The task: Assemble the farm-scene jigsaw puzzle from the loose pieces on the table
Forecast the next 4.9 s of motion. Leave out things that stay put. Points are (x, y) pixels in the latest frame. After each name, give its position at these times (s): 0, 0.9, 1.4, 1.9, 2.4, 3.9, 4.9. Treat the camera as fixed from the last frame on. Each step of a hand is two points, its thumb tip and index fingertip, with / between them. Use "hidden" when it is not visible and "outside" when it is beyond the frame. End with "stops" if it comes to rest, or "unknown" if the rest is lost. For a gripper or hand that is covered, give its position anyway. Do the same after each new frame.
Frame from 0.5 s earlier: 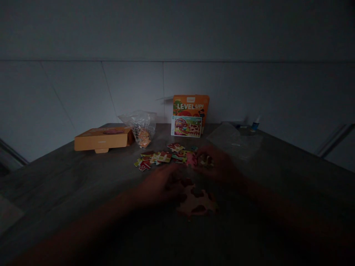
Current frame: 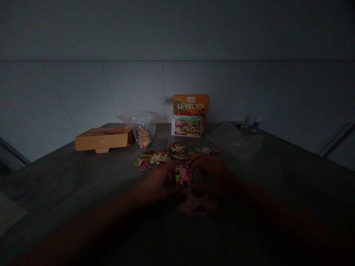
pink and green puzzle piece: (184, 174) (164, 155) hidden hidden hidden hidden hidden
green puzzle piece with white patches: hidden (205, 159) (204, 160) (184, 174) (184, 173) (185, 168) hidden
left hand: (181, 187)/(184, 166) (165, 163)/(162, 148) (161, 160)/(155, 145) (177, 178)/(186, 162) (178, 178)/(180, 164) (178, 176)/(175, 170) (184, 193)/(190, 189)
right hand: (191, 186)/(191, 174) (202, 164)/(208, 160) (203, 164)/(207, 159) (192, 184)/(194, 174) (196, 175)/(192, 173) (194, 175)/(188, 168) unknown

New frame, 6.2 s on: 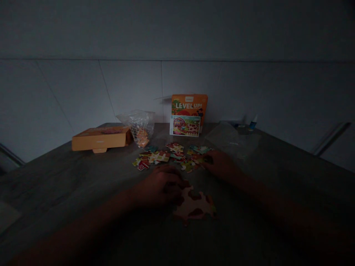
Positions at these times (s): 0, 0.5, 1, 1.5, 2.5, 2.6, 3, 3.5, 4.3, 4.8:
orange and green puzzle piece: (197, 159) (192, 157) (182, 166) (183, 168) (165, 154) (164, 156) (162, 158) hidden hidden hidden
yellow-green puzzle piece: hidden hidden hidden hidden hidden hidden hidden hidden (192, 157) (186, 168)
left hand: (181, 193)/(189, 188) (181, 187)/(183, 163) (177, 177)/(175, 155) (177, 177)/(183, 159) (165, 162)/(169, 151) (166, 162)/(168, 150) (166, 164)/(171, 160) (167, 167)/(175, 164) (171, 170)/(176, 153) (178, 176)/(182, 165)
right hand: (202, 162)/(203, 160) (200, 160)/(198, 158) (193, 169)/(187, 165) (194, 169)/(187, 163) (199, 163)/(201, 160) (199, 164)/(200, 160) (202, 165)/(201, 160) (200, 166)/(201, 150) (199, 157)/(194, 146) (193, 166)/(186, 159)

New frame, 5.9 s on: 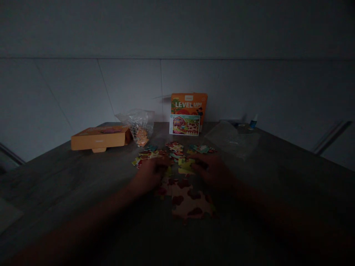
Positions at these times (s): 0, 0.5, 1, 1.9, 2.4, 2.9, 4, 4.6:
yellow-green puzzle piece: (186, 166) (184, 173) (185, 175) (185, 179) (185, 179) (184, 182) (187, 178) (185, 178)
joined puzzle section with cow picture: (190, 202) (190, 204) (197, 222) (197, 224) (197, 224) (197, 224) (198, 217) (197, 217)
left hand: (165, 168)/(173, 167) (166, 177)/(175, 174) (173, 178)/(178, 174) (177, 180)/(183, 179) (178, 184)/(182, 179) (176, 182)/(182, 181) (180, 188)/(185, 188) (180, 187)/(186, 189)
right hand: (193, 165)/(187, 157) (191, 171)/(183, 164) (192, 174)/(184, 168) (192, 181)/(187, 179) (192, 182)/(188, 181) (192, 183)/(186, 180) (193, 176)/(187, 173) (195, 180)/(186, 183)

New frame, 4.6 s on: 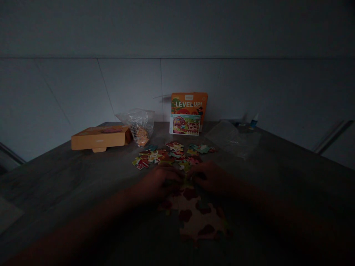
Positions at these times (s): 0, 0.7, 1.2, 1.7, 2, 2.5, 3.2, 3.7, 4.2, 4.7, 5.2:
teal and white puzzle piece with red mark: (204, 149) (203, 150) (198, 149) (181, 167) (179, 165) (178, 166) hidden hidden hidden hidden hidden
light blue sky puzzle piece: hidden hidden hidden hidden (198, 153) (197, 154) (183, 168) (182, 172) stops
left hand: (180, 187)/(186, 188) (181, 188)/(186, 183) (178, 182)/(183, 164) (180, 179)/(179, 158) (179, 177)/(176, 158) (179, 178)/(176, 158) (177, 176)/(178, 161) (176, 175)/(180, 169) (174, 177)/(183, 163) (173, 179)/(182, 161) (172, 180)/(182, 160)
right hand: (196, 179)/(186, 183) (201, 157)/(201, 154) (195, 157)/(200, 145) (183, 178)/(184, 159) (191, 163)/(191, 149) (198, 158)/(200, 153) (188, 169)/(187, 166) (186, 172)/(185, 167) (186, 175)/(182, 167) (187, 171)/(183, 163) (186, 177)/(182, 165)

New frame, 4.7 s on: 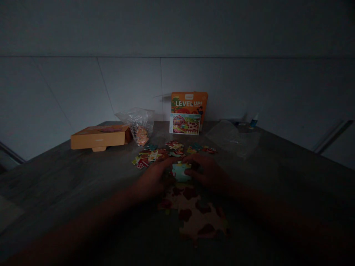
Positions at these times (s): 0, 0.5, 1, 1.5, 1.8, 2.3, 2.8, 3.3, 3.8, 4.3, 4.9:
light blue sky puzzle piece: (181, 172) (181, 173) (181, 173) (181, 172) (181, 172) (181, 172) (181, 173) (180, 173) (177, 173) (182, 170) (170, 160)
pink pig puzzle piece: (191, 162) (191, 162) (191, 162) (191, 162) (191, 162) (191, 162) (185, 161) (194, 165) hidden hidden (177, 166)
left hand: (173, 179)/(182, 160) (171, 179)/(182, 160) (173, 176)/(181, 161) (173, 175)/(180, 160) (173, 175)/(179, 160) (172, 175)/(179, 160) (173, 175)/(178, 160) (173, 175)/(179, 160) (172, 176)/(181, 161) (176, 179)/(184, 162) (167, 166)/(172, 154)
right hand: (187, 171)/(183, 163) (186, 176)/(182, 165) (187, 170)/(183, 164) (191, 163)/(190, 158) (192, 164)/(192, 162) (196, 162)/(193, 155) (194, 158)/(192, 156) (196, 156)/(188, 149) (187, 172)/(176, 165) (183, 178)/(180, 160) (192, 165)/(185, 158)

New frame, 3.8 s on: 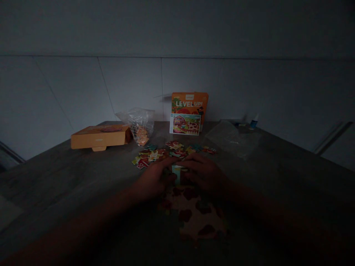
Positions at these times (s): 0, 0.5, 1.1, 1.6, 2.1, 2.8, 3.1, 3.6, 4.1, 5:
light blue sky puzzle piece: (177, 174) (182, 170) (171, 160) (172, 160) (173, 159) (177, 160) (178, 160) hidden hidden hidden
multicolored farm puzzle piece: hidden hidden hidden hidden hidden (192, 157) (194, 156) (182, 163) (180, 173) (183, 172)
left hand: (173, 177)/(181, 162) (176, 180)/(184, 163) (167, 166)/(173, 155) (171, 171)/(174, 156) (171, 167)/(174, 154) (173, 167)/(172, 161) (172, 172)/(172, 163) (174, 172)/(174, 166) (175, 179)/(178, 172) (175, 179)/(179, 169)
right hand: (187, 173)/(176, 165) (183, 178)/(180, 160) (192, 165)/(185, 158) (191, 166)/(191, 164) (192, 165)/(191, 160) (192, 165)/(191, 154) (195, 162)/(195, 150) (193, 164)/(185, 161) (185, 174)/(179, 168) (188, 178)/(183, 166)

